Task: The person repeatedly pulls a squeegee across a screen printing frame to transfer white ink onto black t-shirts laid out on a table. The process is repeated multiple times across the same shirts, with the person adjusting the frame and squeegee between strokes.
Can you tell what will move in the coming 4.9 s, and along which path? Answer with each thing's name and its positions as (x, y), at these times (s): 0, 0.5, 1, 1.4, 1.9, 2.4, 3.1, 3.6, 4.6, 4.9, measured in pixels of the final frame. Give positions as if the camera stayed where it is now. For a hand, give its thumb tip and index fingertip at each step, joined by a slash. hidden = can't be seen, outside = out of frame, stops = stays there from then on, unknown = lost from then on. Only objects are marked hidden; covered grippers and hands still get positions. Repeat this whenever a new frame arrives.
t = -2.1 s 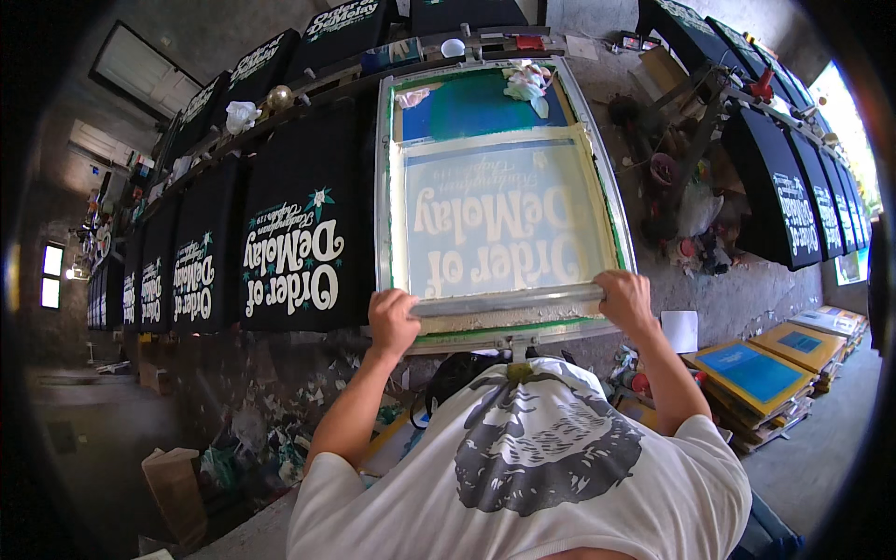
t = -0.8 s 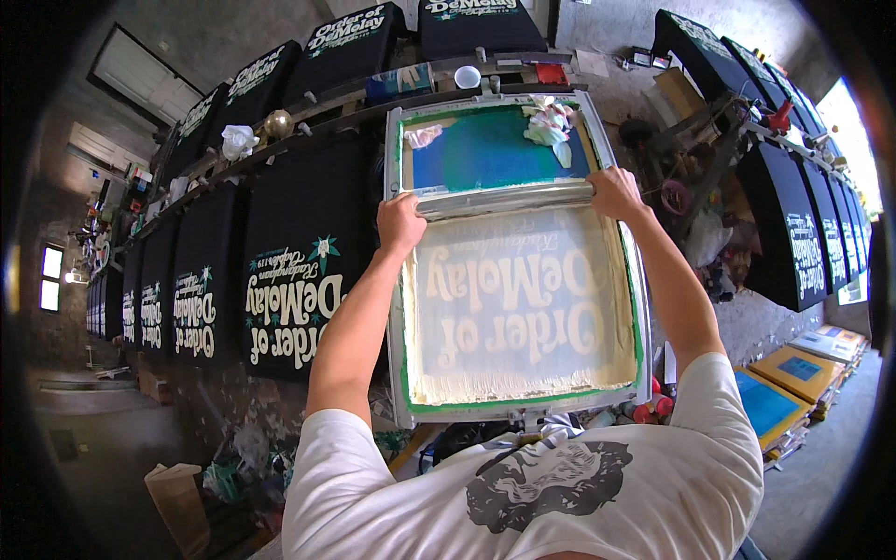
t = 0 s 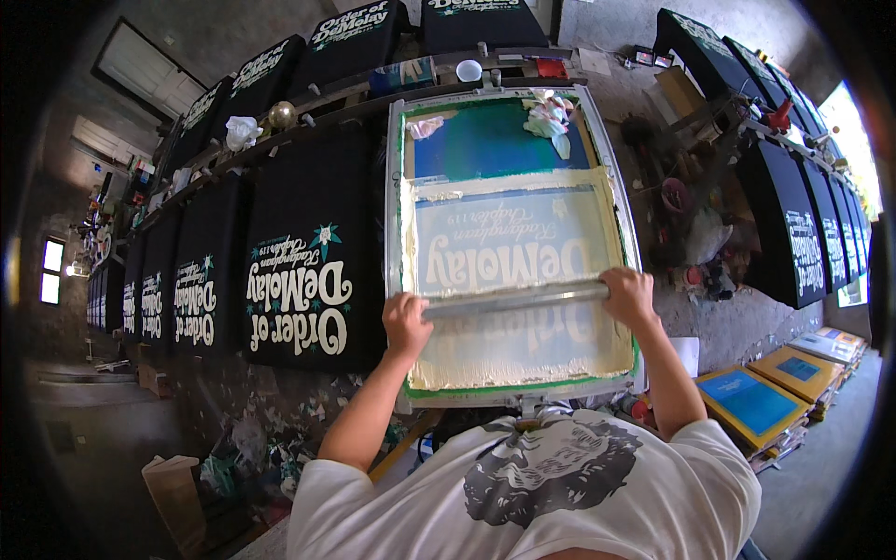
aluminum screen printing frame: (510, 234) (510, 234) (510, 234) (510, 234) (509, 241) (509, 240) (698, 241) (770, 248) (789, 219) (787, 215)
long metal squeegee: (514, 298) (516, 384) (517, 382) (521, 389) (519, 385) (519, 405) (667, 383) (756, 350) (790, 314) (799, 311)
left hand: (419, 313)/(421, 307) (424, 389)/(427, 388) (424, 391)/(428, 390) (387, 368)/(379, 360) (391, 344)/(392, 355) (380, 353)/(386, 363) (582, 285)/(577, 307) (720, 253)/(717, 268) (762, 250)/(763, 261) (778, 268)/(778, 281)
right hand: (608, 293)/(603, 282) (609, 377)/(607, 363) (614, 381)/(612, 365) (640, 364)/(640, 340) (645, 326)/(640, 331) (654, 341)/(648, 345) (758, 375)/(750, 375) (811, 354)/(804, 356) (824, 307)/(820, 309) (825, 286)/(821, 283)

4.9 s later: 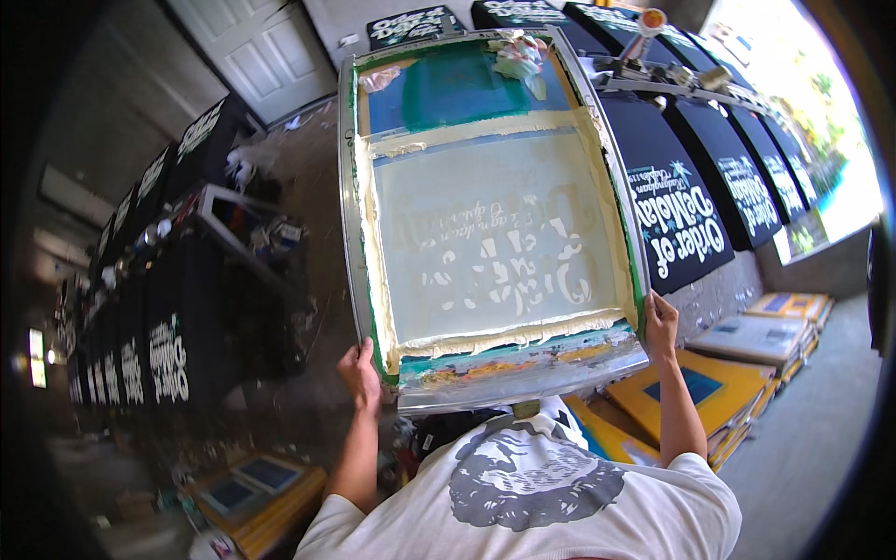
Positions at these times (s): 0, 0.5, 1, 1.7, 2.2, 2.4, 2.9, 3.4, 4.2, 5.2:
aluminum screen printing frame: (484, 204) (497, 234) (493, 230) (489, 221) stops
long metal squeegee: (522, 377) (539, 383) (532, 368) (524, 362) (520, 358) (522, 357) (521, 349) (480, 204) (480, 205) (469, 168)
left hand: (366, 337)/(372, 357) (391, 375)/(400, 386) (389, 358)/(401, 369) (383, 341)/(389, 360) (384, 338)/(385, 347) (394, 365)/(389, 348) (434, 369)/(435, 356) (400, 219)/(404, 217) (396, 223)/(397, 222) (384, 185)/(388, 182)
right hand: (647, 297)/(642, 290) (647, 298)/(640, 298) (638, 292)/(634, 290) (629, 283)/(622, 288) (625, 281)/(622, 280) (624, 303)/(625, 286) (606, 331)/(598, 309) (563, 197)/(556, 184) (567, 190)/(558, 184) (553, 157)/(540, 149)

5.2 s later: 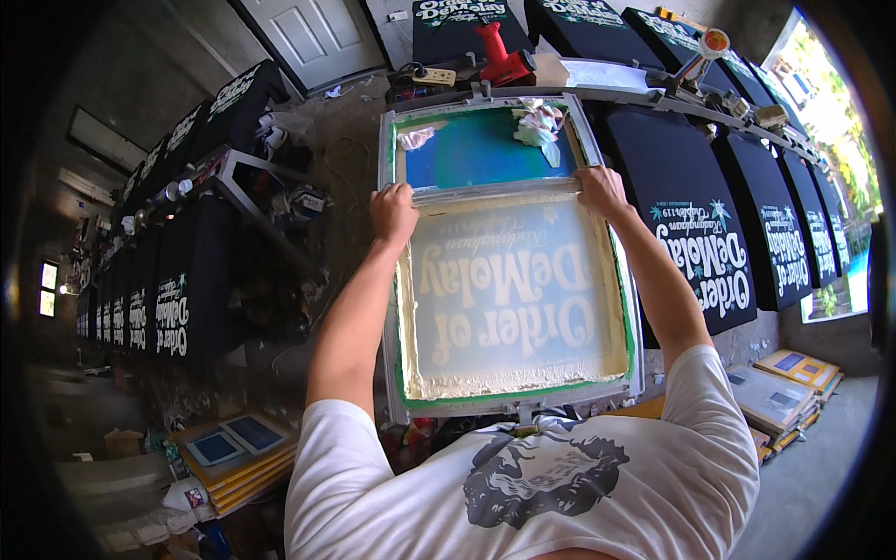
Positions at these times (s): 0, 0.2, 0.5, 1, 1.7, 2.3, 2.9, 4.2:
long metal squeegee: (496, 193) (494, 194) (507, 275) (514, 344) (501, 254) (518, 391) (517, 387) (520, 397)
left hand: (404, 203)/(408, 200) (407, 202)/(410, 199) (415, 286)/(417, 283) (414, 353)/(418, 350) (411, 264)/(414, 263) (425, 401)/(430, 398) (421, 398)/(424, 400) (382, 361)/(394, 374)
right hand: (586, 193)/(573, 181) (584, 190)/(572, 180) (600, 268)/(593, 260) (614, 332)/(606, 328) (593, 241)/(583, 235) (607, 387)/(603, 366) (613, 382)/(610, 368) (645, 331)/(645, 321)

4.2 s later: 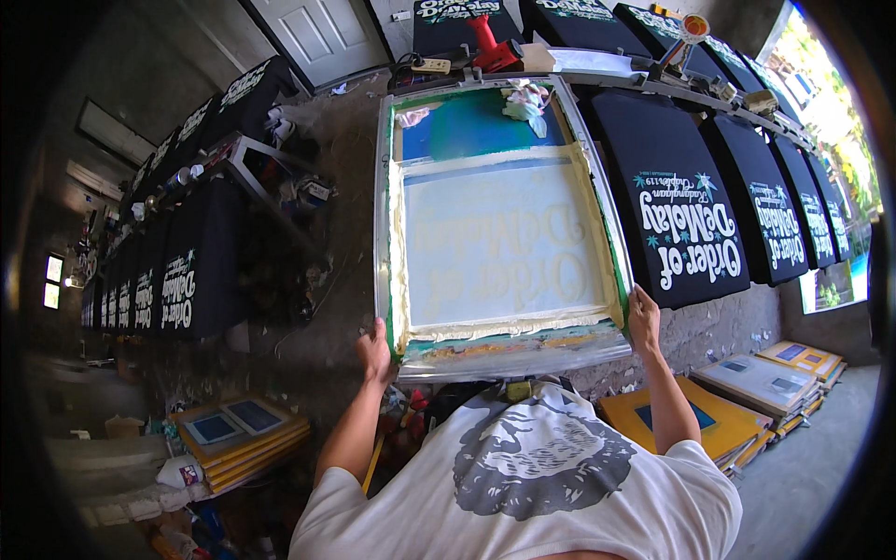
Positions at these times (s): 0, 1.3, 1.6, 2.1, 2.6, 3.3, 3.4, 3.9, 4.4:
aluminum screen printing frame: (494, 220) (654, 198) (654, 182) (652, 181) (670, 208) (672, 214) (672, 213) (667, 208) (665, 207)
long metal squeegee: (511, 357) (631, 343) (649, 324) (667, 316) (697, 336) (698, 332) (698, 329) (696, 324) (692, 322)
left hand: (377, 317)/(388, 333) (506, 247)/(503, 277) (518, 248)/(520, 270) (540, 256)/(541, 286) (580, 304)/(581, 331) (591, 305)/(592, 329) (593, 302)/(594, 325) (604, 292)/(599, 318) (602, 294)/(590, 305)
right hand: (634, 292)/(635, 284) (734, 323)/(734, 312) (745, 297)/(744, 287) (747, 278)/(745, 270) (758, 280)/(754, 273) (757, 280)/(754, 274) (756, 278)/(752, 272) (751, 273)/(747, 268) (749, 272)/(744, 268)

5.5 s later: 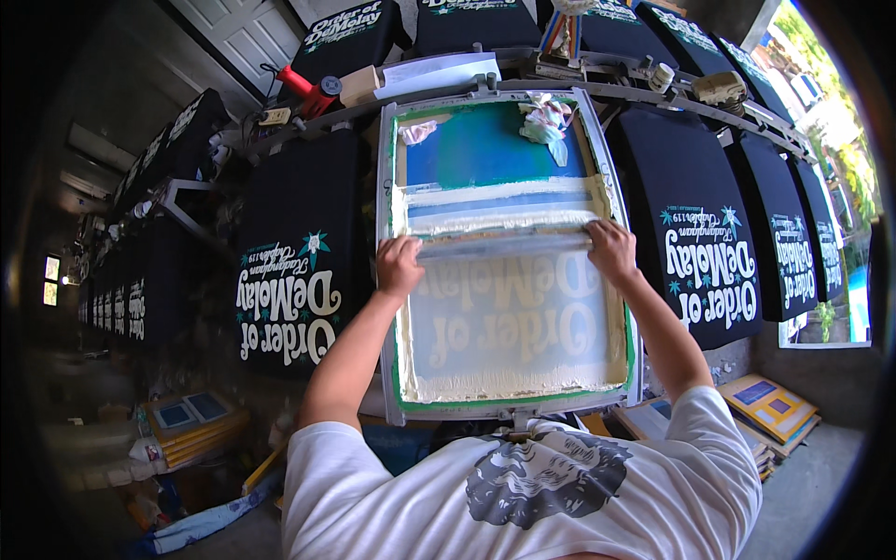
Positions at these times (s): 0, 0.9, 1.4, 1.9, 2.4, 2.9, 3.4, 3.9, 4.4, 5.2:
long metal squeegee: (504, 242) (505, 286) (515, 390) (513, 387) (504, 227) (499, 192) (511, 317) (513, 393) stops
left hand: (412, 249)/(418, 247) (409, 300)/(413, 298) (420, 392)/(423, 391) (419, 387)/(422, 388) (412, 234)/(415, 235) (404, 198)/(406, 194) (412, 328)/(415, 329) (421, 396)/(422, 400) (415, 402)/(419, 404) (379, 347)/(388, 364)
right hand: (597, 240)/(589, 230) (610, 279)/(598, 269) (608, 386)/(605, 371) (606, 379)/(603, 365) (596, 227)/(588, 216) (593, 191)/(583, 183) (610, 311)/(601, 301) (607, 391)/(604, 375) (608, 395)/(603, 383) (639, 334)/(633, 339)

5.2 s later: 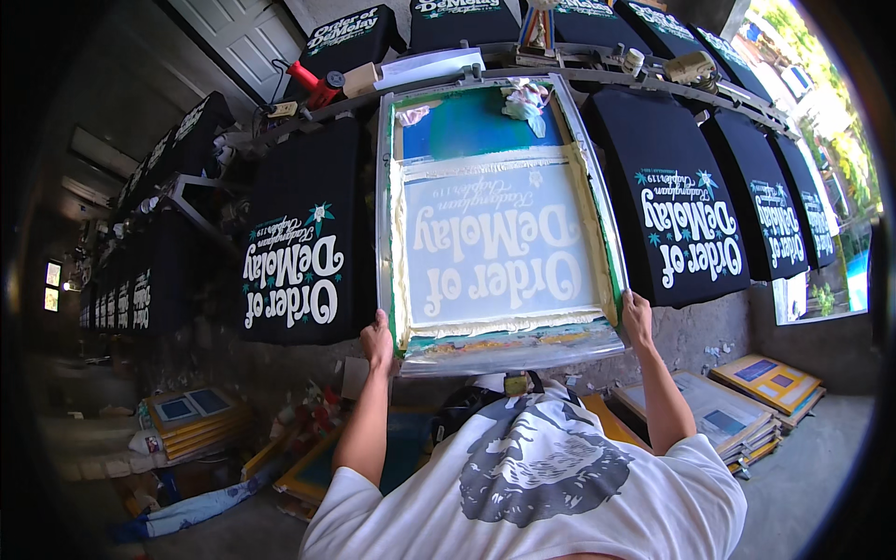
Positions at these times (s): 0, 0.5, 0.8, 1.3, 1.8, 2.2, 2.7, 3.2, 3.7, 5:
aluminum screen printing frame: (494, 217) (491, 220) (507, 209) (634, 201) (668, 213) (663, 217) (660, 210) stops
long metal squeegee: (510, 351) (512, 360) (536, 372) (661, 341) (692, 336) (690, 333) (691, 323) (686, 326) (708, 319) (672, 151)
left hand: (378, 309)/(387, 328) (374, 312)/(383, 333) (387, 324)/(398, 345) (545, 302)/(550, 321) (601, 302)/(599, 325) (601, 298)/(599, 322) (608, 285)/(600, 310) (604, 285)/(592, 310) (646, 312)/(641, 296) (617, 145)/(619, 145)
right hand: (626, 290)/(622, 298) (633, 293)/(627, 301) (658, 294)/(650, 304) (742, 279)/(734, 282) (759, 282)/(752, 285) (756, 281)/(749, 282) (755, 273)/(748, 273) (750, 274)/(743, 274) (758, 291)/(757, 274) (721, 159)/(713, 152)

